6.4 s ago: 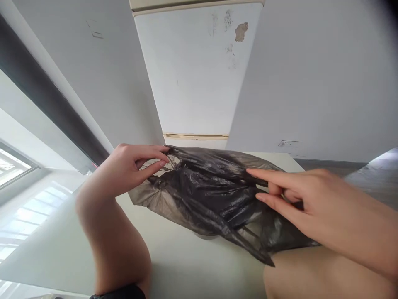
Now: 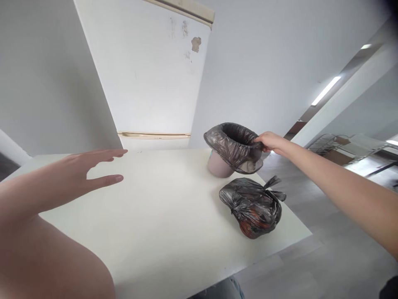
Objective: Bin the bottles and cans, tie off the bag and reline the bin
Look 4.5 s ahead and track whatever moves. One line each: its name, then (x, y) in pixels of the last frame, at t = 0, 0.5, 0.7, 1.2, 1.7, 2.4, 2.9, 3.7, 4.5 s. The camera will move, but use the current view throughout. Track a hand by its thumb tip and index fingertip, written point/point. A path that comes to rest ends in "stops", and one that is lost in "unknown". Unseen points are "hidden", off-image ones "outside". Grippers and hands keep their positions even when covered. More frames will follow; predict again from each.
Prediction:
right hand: (250, 142)/(256, 144) (257, 142)/(260, 149) (259, 136)/(266, 145) (175, 197)/(185, 205) (171, 189)/(178, 197) (169, 198)/(170, 202) (168, 197)/(167, 201) stops

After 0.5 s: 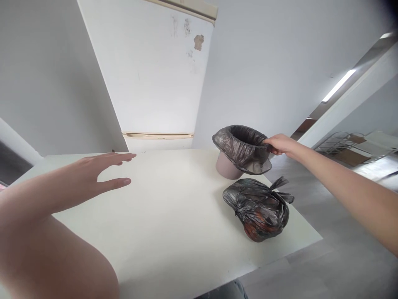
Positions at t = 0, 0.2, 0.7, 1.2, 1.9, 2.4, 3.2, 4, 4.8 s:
right hand: (262, 141)/(266, 149) (265, 135)/(273, 144) (178, 197)/(188, 206) (174, 189)/(181, 197) (172, 198)/(173, 202) (171, 198)/(170, 201) (170, 197)/(171, 201) (171, 197)/(170, 199) (174, 205)/(174, 208)

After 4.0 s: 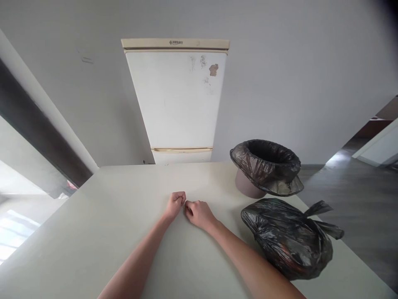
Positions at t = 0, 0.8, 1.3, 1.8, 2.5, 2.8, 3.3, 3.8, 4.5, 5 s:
filled black rubbish bag: (289, 237) (289, 237) (289, 237) (265, 235) (184, 204) (185, 207) (192, 201) (196, 191) (198, 192) (198, 194)
left hand: (181, 203)/(181, 204) (182, 203)/(181, 204) (182, 204)/(182, 204) (183, 204)/(183, 205) (157, 186)/(158, 186) (153, 187)/(155, 188) (166, 186)/(173, 188) (190, 206)/(192, 201) (178, 199)/(180, 202) (193, 205)/(191, 200)
right hand: (189, 210)/(188, 212) (189, 219)/(190, 222) (356, 241)/(357, 239) (293, 230)/(291, 225) (199, 231)/(194, 215) (225, 211)/(221, 214) (213, 204)/(206, 199) (212, 204)/(205, 199) (228, 189)/(230, 195) (222, 199)/(218, 197)

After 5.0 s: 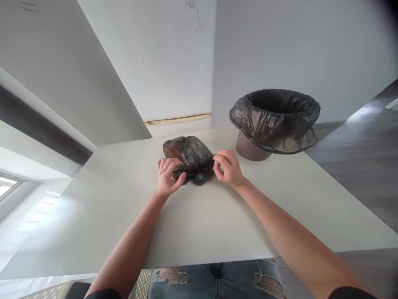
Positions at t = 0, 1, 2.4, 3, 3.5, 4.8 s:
filled black rubbish bag: (189, 159) (186, 160) (184, 162) (184, 167) stops
left hand: (185, 172)/(184, 167) (172, 167)/(177, 168) (146, 158)/(150, 165) (143, 158)/(148, 165) (139, 158)/(145, 166) (140, 158)/(147, 165)
right hand: (217, 163)/(212, 161) (202, 171)/(202, 174) (198, 177)/(191, 172) (196, 190)/(192, 192) (196, 195)/(198, 186) (193, 201)/(191, 203)

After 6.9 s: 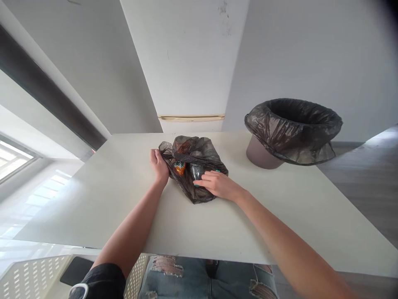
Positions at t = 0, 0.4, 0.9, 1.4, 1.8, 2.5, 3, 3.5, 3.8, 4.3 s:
filled black rubbish bag: (195, 167) (195, 167) (196, 167) (200, 167) (194, 156) (195, 166) (192, 168) (196, 168) (199, 170) (204, 172)
clear water bottle with teal cap: (197, 170) (196, 171) (198, 171) (212, 171) (207, 186) (143, 137) (138, 150) stops
clear water bottle with teal cap: hidden hidden hidden hidden hidden (214, 169) (213, 166) (213, 163) (218, 159) (227, 162)
left hand: (157, 149)/(160, 157) (156, 148)/(160, 157) (156, 149)/(160, 157) (172, 154)/(168, 148) (206, 190)/(206, 174) (155, 143)/(134, 136) (149, 149)/(131, 145) (150, 152)/(129, 146) (148, 148)/(121, 146) (197, 181)/(199, 162)
right hand: (207, 181)/(195, 183) (203, 182)/(193, 182) (203, 184)/(196, 182) (238, 158)/(236, 153) (231, 158)/(226, 156) (199, 192)/(197, 195) (212, 169)/(208, 166) (219, 168)/(216, 159) (234, 157)/(233, 152) (256, 154)/(247, 152)

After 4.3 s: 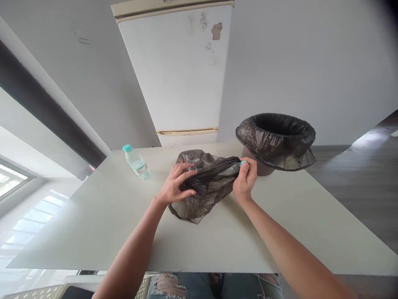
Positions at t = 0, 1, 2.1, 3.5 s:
clear water bottle with teal cap: (223, 172) (212, 197) (125, 189) (123, 188)
left hand: (196, 192)/(197, 174) (194, 191)/(206, 188) (140, 192)/(121, 186) (191, 198)/(173, 177)
right hand: (247, 164)/(240, 162) (242, 164)/(229, 170) (214, 192)/(221, 198) (201, 193)/(188, 185)

